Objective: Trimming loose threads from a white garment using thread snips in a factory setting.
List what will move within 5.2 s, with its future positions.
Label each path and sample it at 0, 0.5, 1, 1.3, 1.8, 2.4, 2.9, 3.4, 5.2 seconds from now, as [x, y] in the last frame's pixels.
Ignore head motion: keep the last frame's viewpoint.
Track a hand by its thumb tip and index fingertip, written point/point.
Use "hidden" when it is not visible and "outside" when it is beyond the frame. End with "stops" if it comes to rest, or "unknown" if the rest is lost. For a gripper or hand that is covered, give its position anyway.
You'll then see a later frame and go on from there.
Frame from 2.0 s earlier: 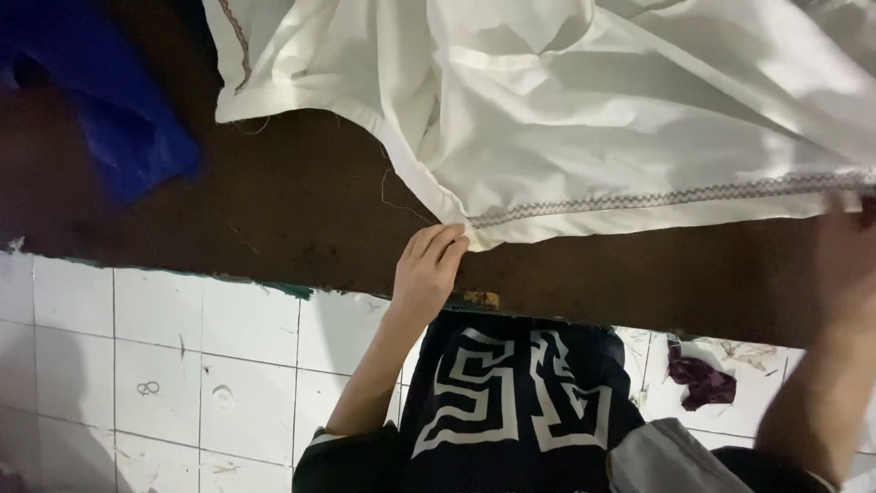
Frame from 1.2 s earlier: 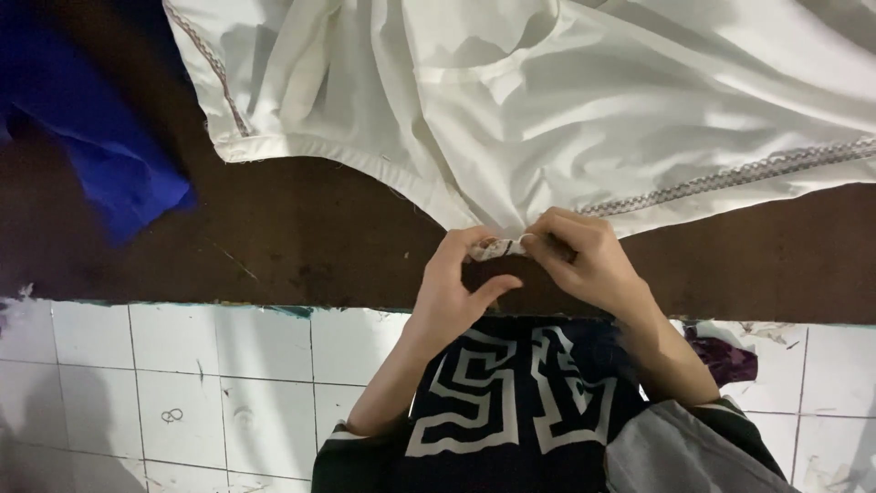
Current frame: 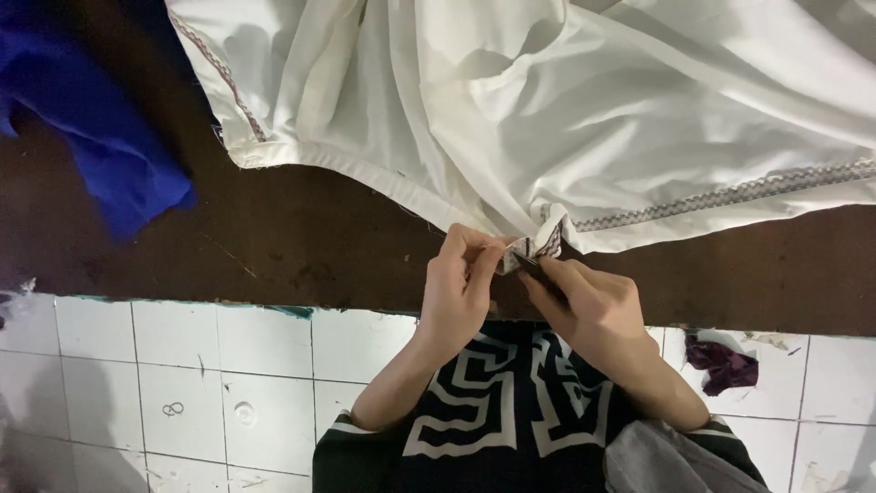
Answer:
white garment with zigzag trim: [531, 107] [533, 108] [537, 109] [534, 124] [521, 122] [521, 122] [518, 114] [511, 109] [543, 109]
thread snips: [542, 278] [556, 287] [558, 282] [627, 280] [656, 243] [653, 218] [416, 199] [373, 174] [849, 152]
left hand: [496, 247]/[499, 251] [507, 255]/[511, 255] [526, 265]/[532, 264] [476, 307]/[478, 310] [329, 295]/[293, 271] [264, 302]/[221, 309] [357, 183]/[352, 180] [353, 183]/[353, 185] [413, 209]/[384, 169]
right hand: [529, 281]/[539, 270] [541, 297]/[559, 281] [550, 294]/[559, 282] [617, 296]/[620, 262] [628, 245]/[645, 218] [624, 223]/[650, 199] [420, 213]/[425, 191] [379, 179]/[393, 171] [838, 128]/[827, 155]

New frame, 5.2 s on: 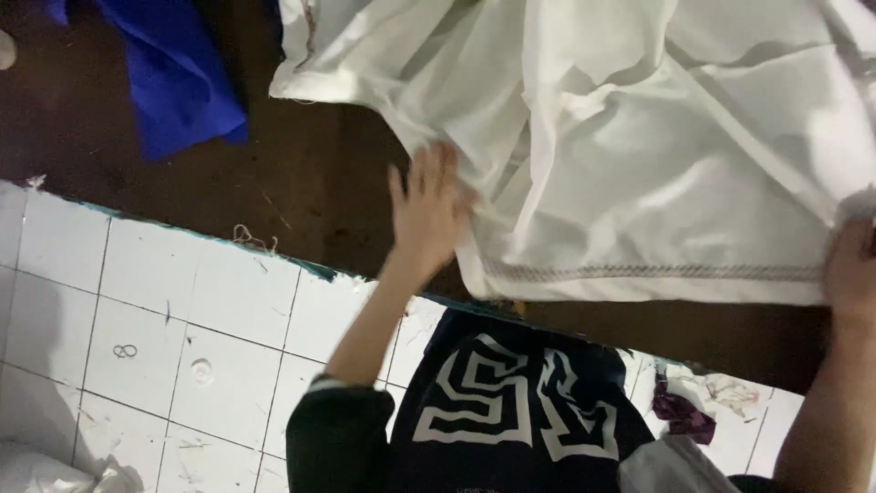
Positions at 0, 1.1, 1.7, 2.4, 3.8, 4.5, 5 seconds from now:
white garment with zigzag trim: [595, 137] [595, 118] [585, 121] [589, 123] [590, 124] [581, 126] [582, 127]
thread snips: [869, 241] [509, 185] [454, 220] [496, 221] [515, 170] [518, 186] [457, 259]
left hand: [469, 198]/[452, 152] [436, 212]/[430, 210] [430, 208]/[423, 213] [449, 227]/[447, 223] [432, 135]/[428, 144] [371, 268]/[363, 251] [429, 256]/[432, 246]
right hand: [865, 218]/[848, 240] [515, 198]/[502, 162] [456, 235]/[479, 227] [488, 235]/[499, 213] [501, 181]/[514, 155] [501, 205]/[508, 169] [458, 273]/[474, 257]

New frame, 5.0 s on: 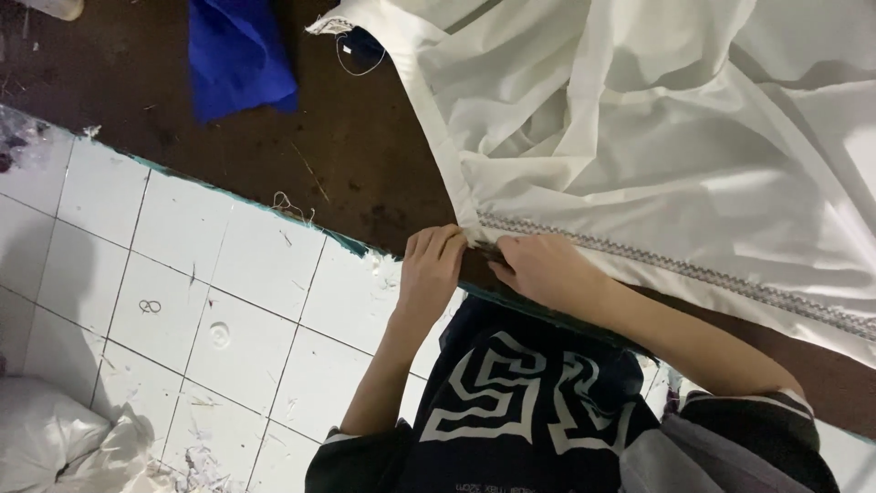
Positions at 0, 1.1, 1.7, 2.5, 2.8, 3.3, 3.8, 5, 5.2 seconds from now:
white garment with zigzag trim: [643, 130] [642, 135] [639, 131] [651, 143] [651, 144] [640, 148] [636, 147] [647, 149] [644, 152]
thread snips: [493, 252] [488, 244] [590, 233] [732, 292] [725, 293] [697, 297] [785, 289] [619, 290] [611, 278]
left hand: [465, 246]/[469, 236] [464, 233]/[463, 236] [285, 274]/[281, 271] [531, 228]/[529, 221] [520, 222]/[521, 226] [392, 234]/[391, 227] [534, 254]/[532, 209] [548, 228]/[543, 229] [555, 248]/[553, 249]
right hand: [493, 265]/[510, 252] [492, 253]/[516, 250] [573, 248]/[588, 241] [709, 296]/[744, 274] [707, 287]/[746, 280] [672, 287]/[719, 282] [760, 279]/[796, 279] [603, 304]/[624, 292] [591, 296]/[611, 291]

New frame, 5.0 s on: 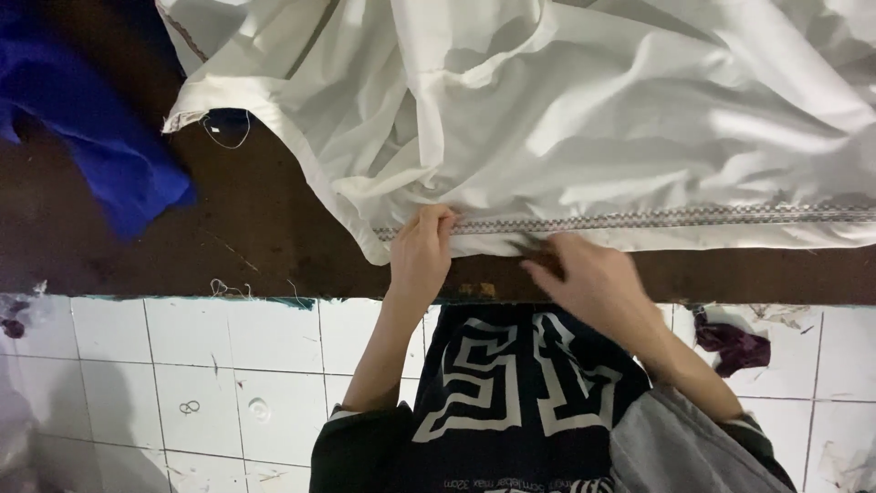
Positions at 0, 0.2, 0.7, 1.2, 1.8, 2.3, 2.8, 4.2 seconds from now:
thread snips: [538, 251] [528, 242] [611, 226] [585, 247] [586, 236] [615, 229] [612, 234] [651, 238]
left hand: [452, 218]/[449, 220] [458, 236]/[457, 238] [536, 226]/[529, 230] [514, 226]/[510, 235] [522, 230]/[515, 241] [513, 237]/[508, 245] [395, 289]/[403, 285] [327, 276]/[338, 267]
right hand: [527, 271]/[545, 250] [514, 267]/[535, 254] [587, 239]/[617, 232] [564, 260]/[591, 250] [561, 249]/[580, 238] [595, 240]/[621, 231] [600, 247]/[620, 242] [626, 246]/[639, 240]

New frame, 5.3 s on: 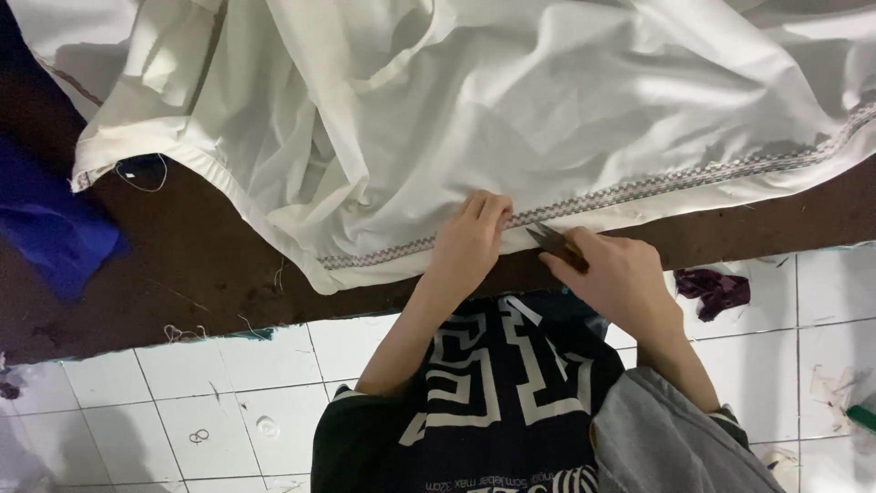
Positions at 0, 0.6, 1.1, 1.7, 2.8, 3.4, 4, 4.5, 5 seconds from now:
white garment with zigzag trim: [438, 116] [430, 123] [419, 117] [431, 121] [432, 134] [437, 126] stops
thread snips: [554, 242] [579, 221] [709, 188] [691, 238] [538, 264] [714, 223] [660, 202] [652, 204] [677, 213]
left hand: [503, 215]/[505, 216] [417, 214]/[420, 217] [281, 217]/[229, 196] [486, 261]/[481, 223] [512, 250]/[505, 251] [619, 345]/[600, 316] [571, 217]/[582, 223] [541, 224]/[550, 224] [645, 324]/[640, 301]
right hand: [550, 263]/[570, 244] [553, 240]/[574, 227] [678, 168]/[707, 178] [659, 226]/[680, 219] [543, 283]/[558, 263] [693, 221]/[710, 215] [636, 206]/[676, 190] [636, 216]/[670, 195] [672, 214]/[685, 196]

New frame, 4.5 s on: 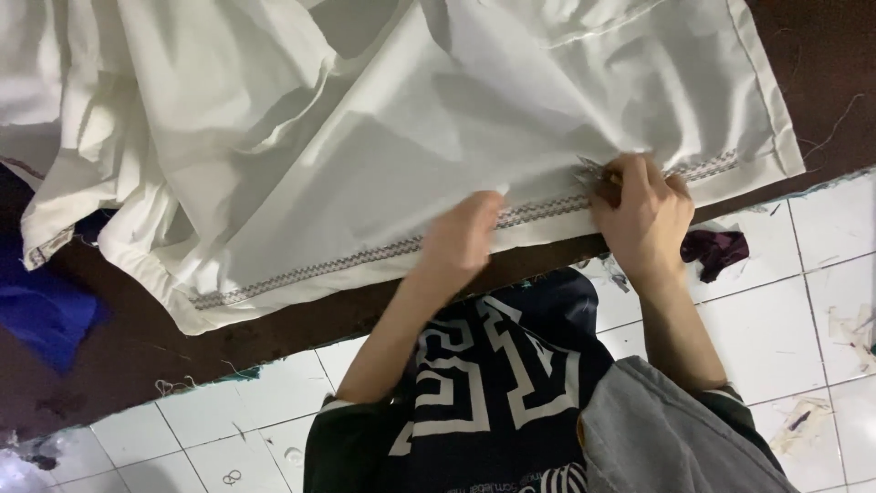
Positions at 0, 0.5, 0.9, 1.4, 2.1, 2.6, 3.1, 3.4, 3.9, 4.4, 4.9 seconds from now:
white garment with zigzag trim: [372, 140] [372, 140] [372, 140] [372, 140] [372, 140] [372, 140] [372, 140] [372, 140] [372, 140] [372, 140] [357, 124]
thread snips: [601, 179] [619, 185] [534, 222] [729, 198] [758, 234] [620, 193] [840, 215] [679, 216] [611, 191] outside [757, 214]
left hand: [488, 219]/[496, 218] [603, 302]/[598, 279] [525, 238]/[510, 181] [521, 239]/[503, 178] [616, 285]/[610, 284] [541, 245]/[525, 178] [524, 242]/[514, 180] [526, 242]/[516, 180] [527, 244]/[518, 181] [517, 241]/[509, 178] [486, 251]/[476, 195]
right hand: [589, 194]/[615, 168] [615, 187]/[622, 168] [543, 220]/[541, 199] [718, 190]/[713, 178] [739, 206]/[749, 192] [627, 193]/[627, 182] [843, 251]/[834, 229] [662, 217]/[663, 188] [624, 192]/[626, 178] outside [764, 217]/[758, 174]

